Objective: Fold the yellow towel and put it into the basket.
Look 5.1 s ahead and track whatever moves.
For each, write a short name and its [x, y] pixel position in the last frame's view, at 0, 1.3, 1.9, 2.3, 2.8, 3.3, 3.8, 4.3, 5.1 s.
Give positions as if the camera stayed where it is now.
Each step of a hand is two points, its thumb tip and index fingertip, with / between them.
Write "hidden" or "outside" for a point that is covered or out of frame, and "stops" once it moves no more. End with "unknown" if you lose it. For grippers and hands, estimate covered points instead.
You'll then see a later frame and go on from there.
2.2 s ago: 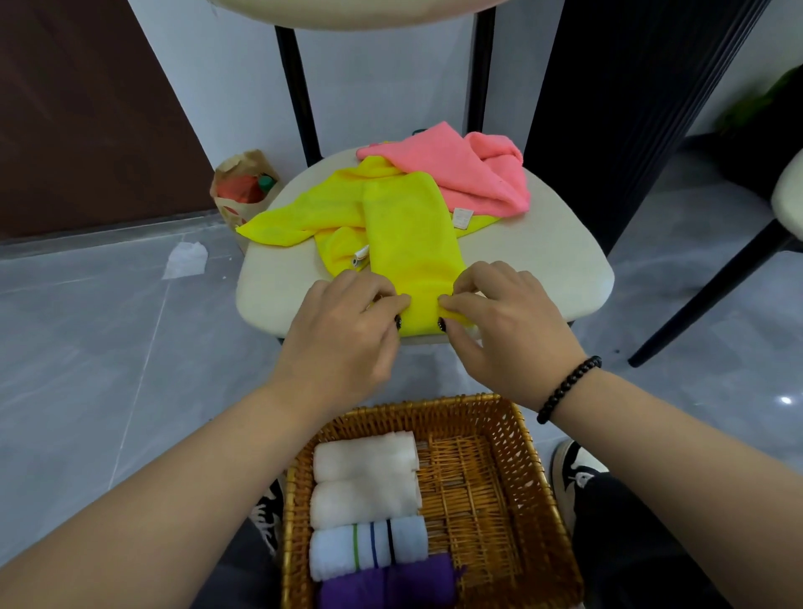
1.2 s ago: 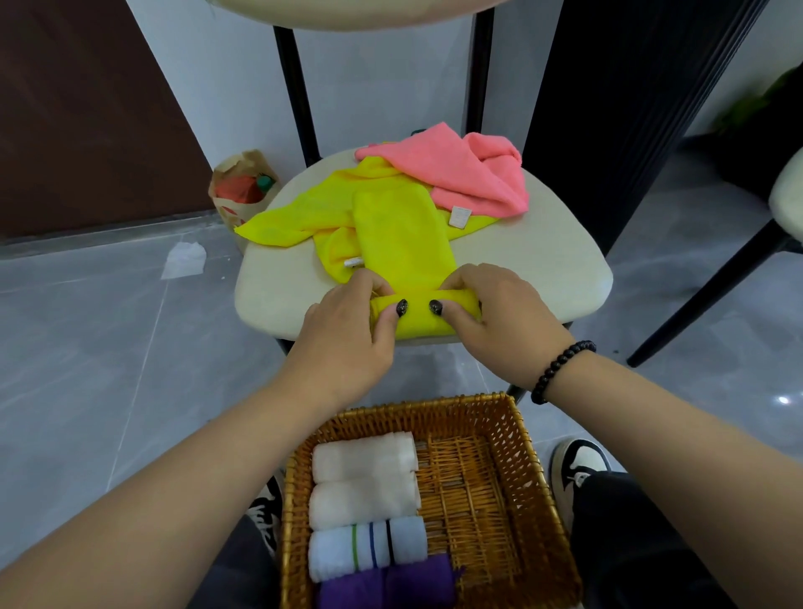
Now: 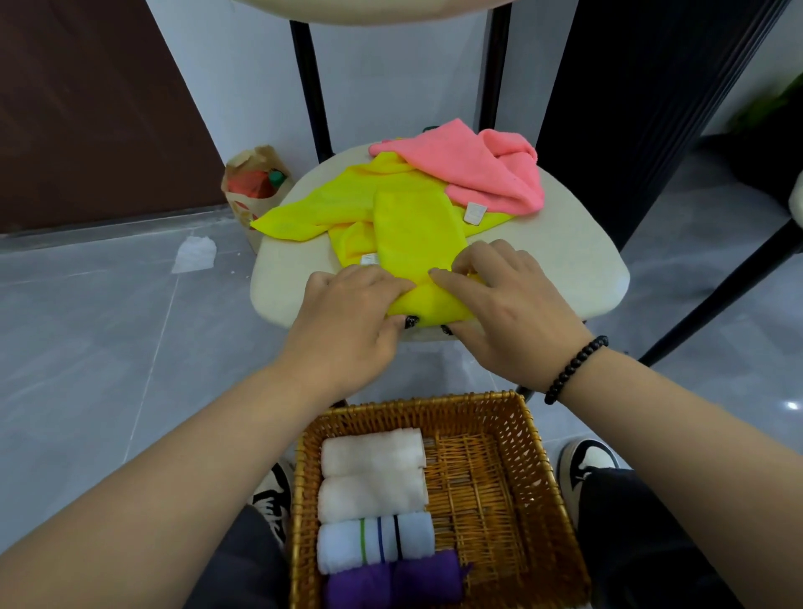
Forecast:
yellow towel: [420, 260] [420, 282] [425, 275] [404, 311] [412, 313] [431, 331] [441, 323] [451, 339] [409, 323]
left hand: [405, 306]/[412, 280] [424, 326]/[407, 304] [411, 300]/[422, 327] [389, 275]/[407, 266] [383, 282]/[406, 250] [410, 294]/[424, 266] [405, 299]/[414, 265] [429, 300]/[417, 281] [426, 279]/[374, 250]
right hand: [456, 332]/[448, 283] [444, 306]/[430, 287] [427, 306]/[433, 271] [437, 294]/[418, 276] [438, 277]/[436, 271] [438, 290]/[441, 287] [470, 251]/[486, 266] [460, 266]/[471, 275] [444, 280]/[445, 259]

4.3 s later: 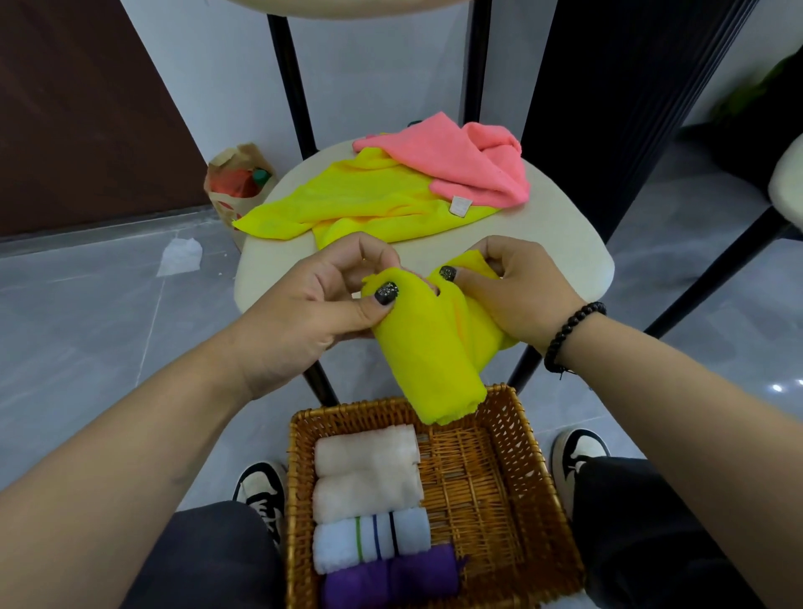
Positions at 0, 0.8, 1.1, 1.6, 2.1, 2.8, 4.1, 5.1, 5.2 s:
yellow towel: [437, 334] [395, 320] [417, 311] [463, 332] [530, 377] [465, 428] [439, 434] stops
left hand: [412, 296]/[400, 277] [410, 274]/[356, 247] [438, 265]/[404, 261] [448, 281]/[450, 256] [558, 363]/[509, 319] [453, 433]/[445, 424] [433, 452]/[433, 444] [425, 438]/[418, 425] [423, 432]/[418, 420]
right hand: [444, 261]/[456, 269] [428, 275]/[429, 254] [442, 245]/[413, 266] [470, 264]/[446, 282] [585, 313]/[534, 308] [470, 433]/[482, 412] [444, 438]/[454, 427] [457, 425]/[473, 421] [463, 424]/[476, 418]

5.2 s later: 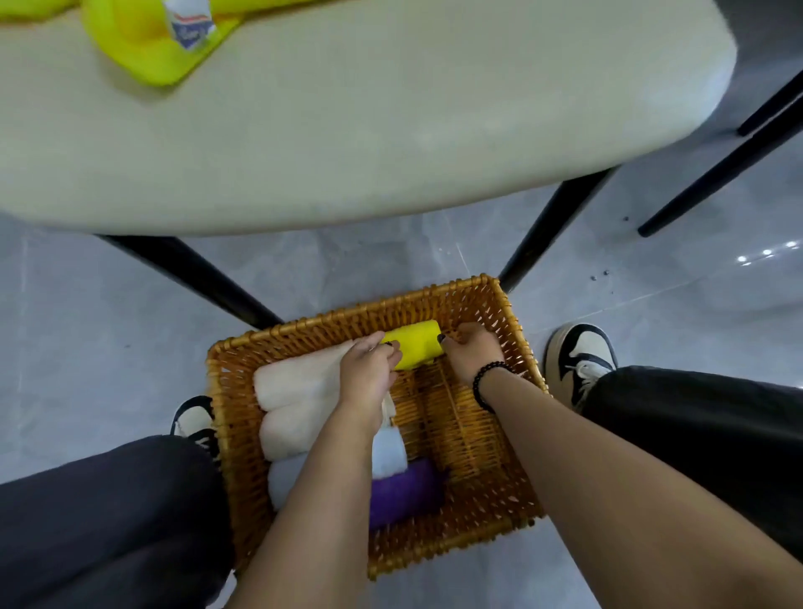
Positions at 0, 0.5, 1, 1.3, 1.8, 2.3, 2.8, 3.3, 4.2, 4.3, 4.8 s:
yellow towel: [413, 343] [412, 360] stops
yellow towel: [151, 31] [151, 31] [151, 31] [151, 31] outside [227, 59] [331, 154] [255, 114] [141, 217] [177, 207] [431, 197]
left hand: [391, 351]/[386, 335] [411, 341]/[422, 323] [273, 246]/[338, 213] [132, 68]/outside [170, 28]/[179, 75] unknown
right hand: [443, 335]/[458, 324] [484, 321]/[477, 320] [502, 261]/[531, 278] [469, 203]/[495, 208] [446, 18]/outside [421, 36]/[423, 67] outside outside unknown

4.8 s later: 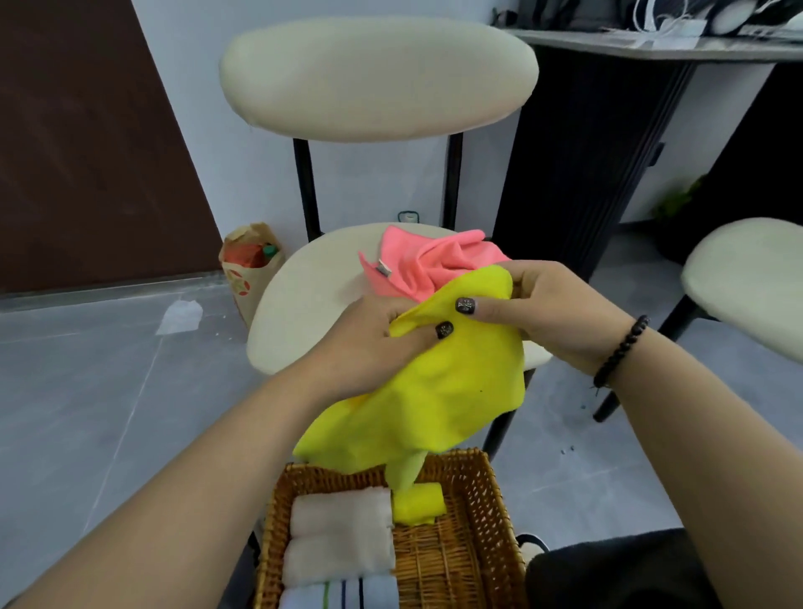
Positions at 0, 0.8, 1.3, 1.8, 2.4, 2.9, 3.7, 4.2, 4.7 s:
yellow towel: [433, 383] [486, 428] [438, 44] [446, 267] [423, 324] [417, 312] [415, 311] [411, 304] [421, 287]
left hand: [451, 325]/[432, 339] [351, 389]/[339, 387] outside [279, 271]/[282, 280] [289, 303]/[296, 310] [305, 265]/[311, 278] [346, 270]/[347, 278] [330, 265]/[336, 262] [312, 252]/[324, 243]
right hand: [465, 312]/[451, 297] [604, 329]/[592, 341] outside [676, 285]/[628, 309] [551, 284]/[541, 296] [509, 234]/[502, 236] [486, 246]/[483, 249] [475, 231]/[471, 230] [521, 221]/[515, 218]

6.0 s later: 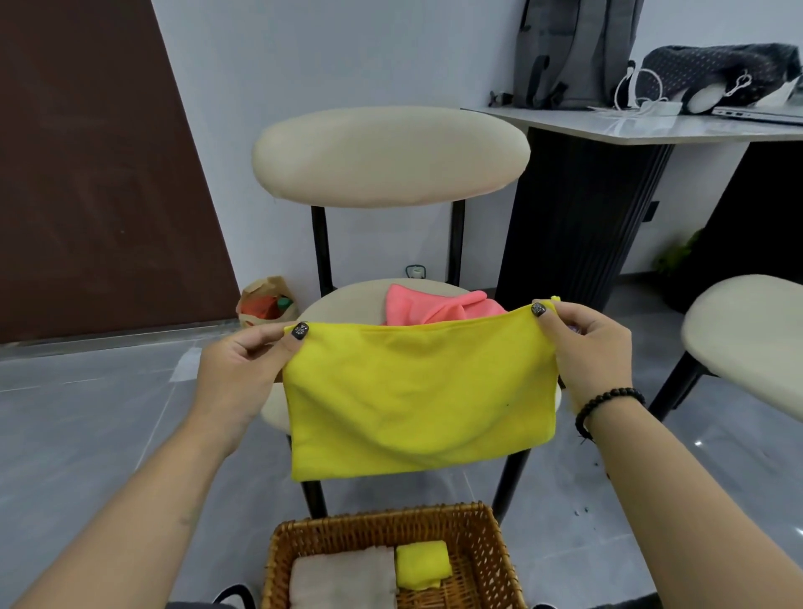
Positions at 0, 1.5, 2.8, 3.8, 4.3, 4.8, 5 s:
yellow towel: [422, 393] [454, 402] [402, 380] [413, 382] stops
left hand: [299, 332]/[303, 321] [316, 375]/[305, 354] [382, 370]/[384, 330] [392, 427]/[381, 390] [328, 461]/[356, 384] [396, 439]/[408, 402] [388, 449]/[405, 407]
right hand: [541, 305]/[537, 299] [574, 342]/[575, 327] [414, 357]/[391, 329] [405, 414]/[410, 390] [487, 389]/[493, 365] [462, 459]/[439, 396] [477, 455]/[453, 415]

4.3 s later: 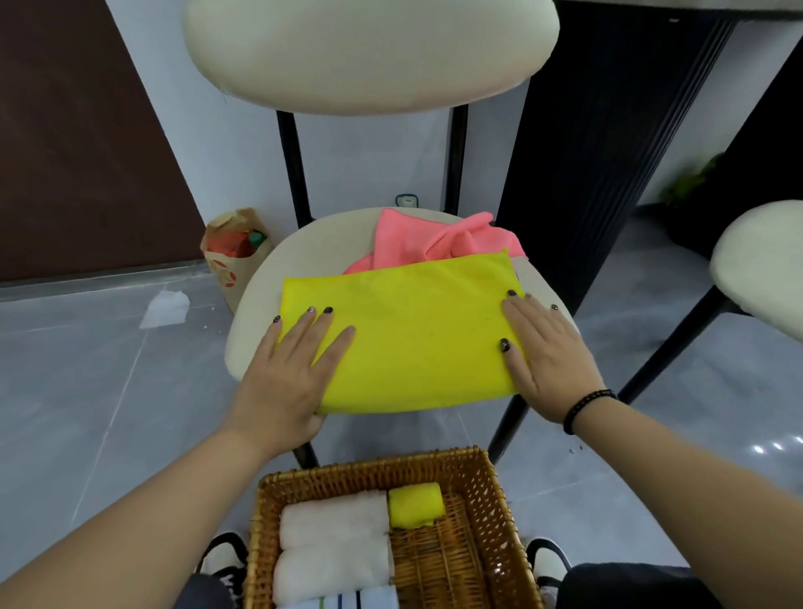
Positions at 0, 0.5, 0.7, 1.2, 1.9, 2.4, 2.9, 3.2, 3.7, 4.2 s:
yellow towel: [408, 337] [408, 337] [416, 332] [431, 356] [425, 334] [420, 335] [419, 334] [417, 336] [420, 332] [410, 331]
left hand: [313, 417]/[342, 331] [391, 394]/[405, 351] [382, 407]/[401, 357] [322, 394]/[349, 395] [313, 307]/[302, 335] [298, 319]/[292, 335] [290, 324]/[291, 325] [299, 314]/[294, 316] [293, 306]/[286, 308] [372, 347]/[350, 326]
right hand: [500, 336]/[504, 306] [467, 413]/[441, 344] [484, 409]/[457, 365] [547, 362]/[517, 355] [531, 283]/[526, 290] [517, 279]/[520, 289] [515, 270]/[525, 281] [507, 276]/[532, 287] [507, 272]/[527, 285] [403, 322]/[399, 292]

